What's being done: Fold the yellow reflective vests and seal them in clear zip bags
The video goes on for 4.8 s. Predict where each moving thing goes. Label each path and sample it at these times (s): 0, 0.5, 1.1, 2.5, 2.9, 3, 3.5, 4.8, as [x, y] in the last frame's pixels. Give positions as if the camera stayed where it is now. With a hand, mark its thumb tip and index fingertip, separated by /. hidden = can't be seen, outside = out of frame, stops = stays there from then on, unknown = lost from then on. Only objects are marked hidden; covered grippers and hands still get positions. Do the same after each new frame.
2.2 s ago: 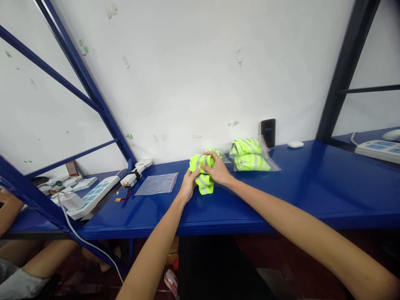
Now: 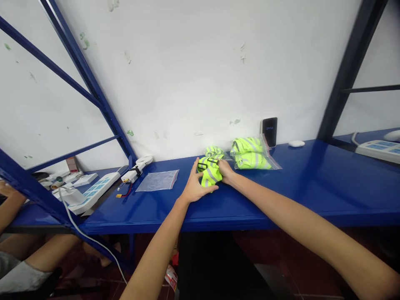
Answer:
yellow reflective vest: [209, 171] [207, 167] [203, 171] [201, 166] [202, 166] [202, 165] [197, 168] [201, 170]
left hand: [215, 186]/[211, 176] [204, 169]/[206, 173] [199, 167]/[192, 163] [198, 167]/[190, 157] [198, 166]/[191, 157] [199, 167]/[188, 156] [195, 167]/[191, 166] [200, 168]/[196, 168]
right hand: [211, 161]/[210, 160] [213, 158]/[211, 154] [208, 168]/[199, 159] [200, 171]/[205, 158] [201, 168]/[206, 157] [201, 168]/[205, 157] [198, 169]/[199, 157] [205, 157]/[200, 163]

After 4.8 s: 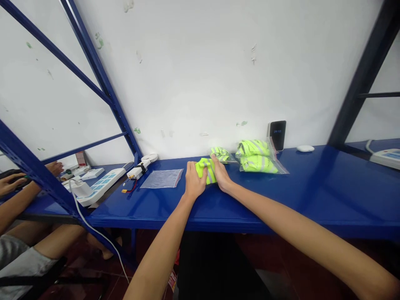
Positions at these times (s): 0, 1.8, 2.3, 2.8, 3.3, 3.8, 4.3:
yellow reflective vest: [206, 170] [214, 166] [218, 165] [219, 164] [215, 171] [213, 171] [216, 169]
clear zip bag: [162, 178] [184, 166] [188, 159] [193, 169] [188, 174] stops
left hand: [205, 168]/[201, 168] [203, 171]/[204, 174] [208, 178]/[211, 160] [212, 180]/[212, 159] stops
right hand: [210, 157]/[206, 163] [220, 154]/[221, 159] [221, 152]/[222, 157] [224, 152]/[226, 158] [215, 157]/[218, 163] [214, 157]/[218, 163] [217, 155]/[220, 161]

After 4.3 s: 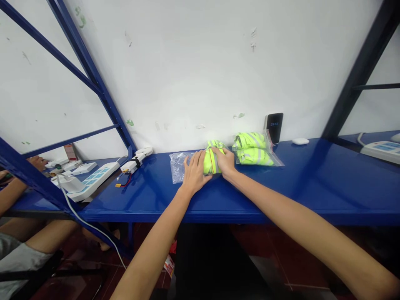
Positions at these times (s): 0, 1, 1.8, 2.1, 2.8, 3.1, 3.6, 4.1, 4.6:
yellow reflective vest: [212, 162] [205, 163] [207, 169] [207, 170] [206, 172] [206, 172] [200, 172] stops
clear zip bag: [185, 167] [184, 170] [189, 173] [190, 173] [196, 172] stops
left hand: [211, 173]/[207, 152] [209, 174]/[200, 152] [213, 180]/[208, 158] [214, 179]/[209, 159] [217, 178]/[214, 160] [219, 181]/[216, 159] [172, 161]/[179, 160] [182, 159]/[188, 161] [181, 159]/[183, 161]

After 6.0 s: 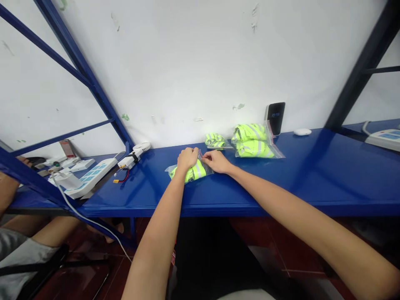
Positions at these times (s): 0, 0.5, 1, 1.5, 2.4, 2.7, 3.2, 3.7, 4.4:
left hand: [195, 148]/[195, 155] [196, 152]/[198, 155] [199, 153]/[198, 159] [198, 155]/[198, 159] [192, 153]/[194, 155] [197, 155]/[198, 146] [196, 155]/[195, 157] [194, 153]/[194, 156] [197, 156]/[196, 158]

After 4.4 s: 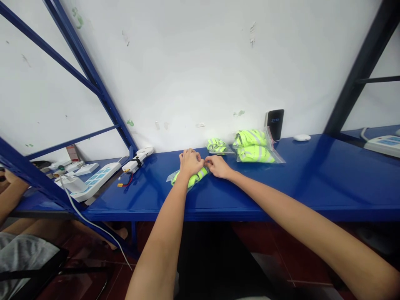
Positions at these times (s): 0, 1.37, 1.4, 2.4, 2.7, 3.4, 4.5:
left hand: [201, 161]/[200, 163] [203, 162]/[204, 164] [203, 161]/[204, 163] [204, 162]/[205, 153] [202, 160]/[203, 153] [194, 157]/[197, 155] [205, 162]/[207, 163]

